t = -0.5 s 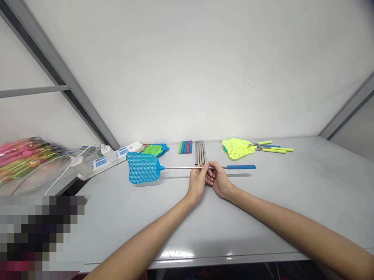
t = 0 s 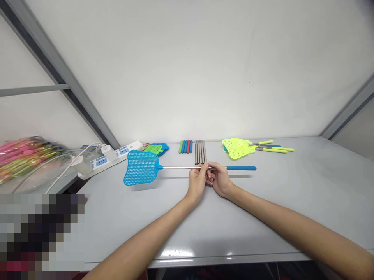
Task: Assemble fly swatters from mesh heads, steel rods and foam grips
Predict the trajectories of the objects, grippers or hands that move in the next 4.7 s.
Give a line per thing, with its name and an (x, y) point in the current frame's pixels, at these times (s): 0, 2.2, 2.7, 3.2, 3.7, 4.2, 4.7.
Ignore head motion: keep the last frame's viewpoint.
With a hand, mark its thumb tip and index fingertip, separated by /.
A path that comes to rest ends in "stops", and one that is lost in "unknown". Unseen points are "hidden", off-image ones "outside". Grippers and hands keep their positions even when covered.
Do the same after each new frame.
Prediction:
left hand: (209, 163)/(210, 176) (199, 163)/(203, 175) (198, 163)/(201, 173) (194, 162)/(197, 172) (197, 158)/(200, 172) (208, 162)/(208, 177) (208, 161)/(208, 177)
right hand: (209, 162)/(211, 175) (207, 160)/(202, 160) unknown

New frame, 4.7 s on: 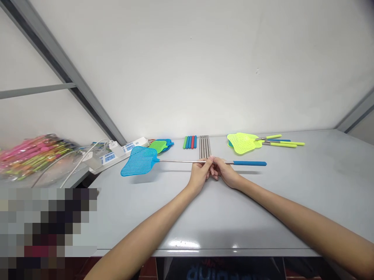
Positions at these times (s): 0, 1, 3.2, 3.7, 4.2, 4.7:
blue fly swatter with telescopic steel rod and blue grip: (187, 162) (187, 161) (195, 152) stops
right hand: (211, 157)/(213, 174) (211, 156)/(214, 171) (220, 150)/(222, 162) (219, 150)/(222, 162) (219, 150)/(222, 162) (218, 151)/(221, 164)

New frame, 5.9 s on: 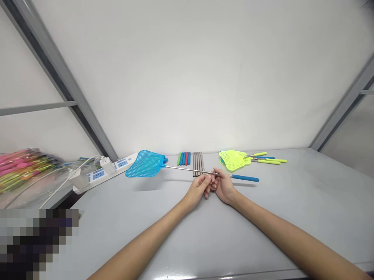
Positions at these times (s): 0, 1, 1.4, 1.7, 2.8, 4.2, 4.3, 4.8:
blue fly swatter with telescopic steel rod and blue grip: (189, 170) (182, 183) (181, 185) (182, 184) (184, 173) (178, 172) (178, 171) (174, 177)
left hand: (212, 177)/(213, 186) (204, 179)/(210, 190) (205, 179)/(212, 189) (205, 178)/(209, 189) (205, 169)/(209, 172) (197, 166)/(189, 176) (197, 166)/(189, 176) (196, 170)/(186, 183)
right hand: (214, 169)/(216, 182) (205, 177)/(211, 191) (206, 178)/(215, 190) (206, 178)/(214, 190) unknown

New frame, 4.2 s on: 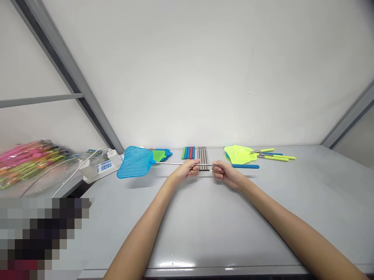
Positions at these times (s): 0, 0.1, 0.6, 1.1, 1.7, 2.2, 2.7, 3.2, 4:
blue fly swatter with telescopic steel rod and blue grip: (182, 164) (182, 163) (179, 169) (179, 169) (183, 171) (183, 174) (182, 176) (178, 176) (176, 178)
left hand: (201, 159)/(193, 168) (201, 159)/(193, 169) (200, 162)/(191, 175) (200, 162)/(190, 174) (201, 164)/(191, 177) (205, 169)/(197, 181) (205, 167)/(198, 181) (211, 168)/(205, 181) (210, 171)/(215, 185)
right hand: (213, 162)/(221, 169) (213, 162)/(222, 169) (217, 164)/(229, 172) (220, 164)/(232, 170) (219, 165)/(228, 172) (220, 165)/(229, 175) (219, 165)/(227, 176) (214, 168)/(219, 182) (212, 170)/(218, 185)

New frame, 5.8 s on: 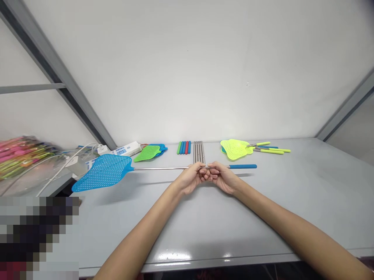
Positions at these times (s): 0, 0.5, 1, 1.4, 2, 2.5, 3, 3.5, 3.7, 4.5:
blue fly swatter with telescopic steel rod and blue grip: (170, 168) (171, 166) (169, 165) (168, 164) (165, 166) (161, 171) (161, 173) (164, 174) (165, 178) (165, 172)
left hand: (207, 166)/(201, 173) (205, 163)/(198, 170) (199, 163)/(192, 168) (197, 162)/(187, 168) (201, 162)/(196, 174) (209, 166)/(207, 180) (207, 168)/(213, 177) (208, 168)/(213, 177) (209, 166)/(212, 178) (201, 167)/(207, 181)
right hand: (208, 164)/(218, 172) (209, 161)/(221, 169) (211, 160)/(225, 169) (212, 160)/(227, 169) (212, 162)/(222, 172) (208, 165)/(215, 180) (208, 166)/(214, 178) (208, 164)/(217, 177) (209, 163)/(218, 178) (205, 170)/(213, 179)

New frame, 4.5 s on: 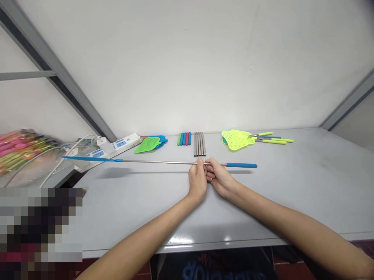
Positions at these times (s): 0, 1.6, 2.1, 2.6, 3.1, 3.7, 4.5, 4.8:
blue fly swatter with telescopic steel rod and blue grip: (164, 163) (169, 153) (169, 151) (169, 151) (168, 150) (169, 149) (164, 152) (162, 155)
right hand: (205, 160)/(213, 169) (213, 153)/(219, 157) (214, 152)/(221, 156) (214, 151)/(221, 155) (214, 150)/(223, 155) (216, 150)/(224, 154) (218, 152)/(225, 158) (216, 152)/(223, 160)

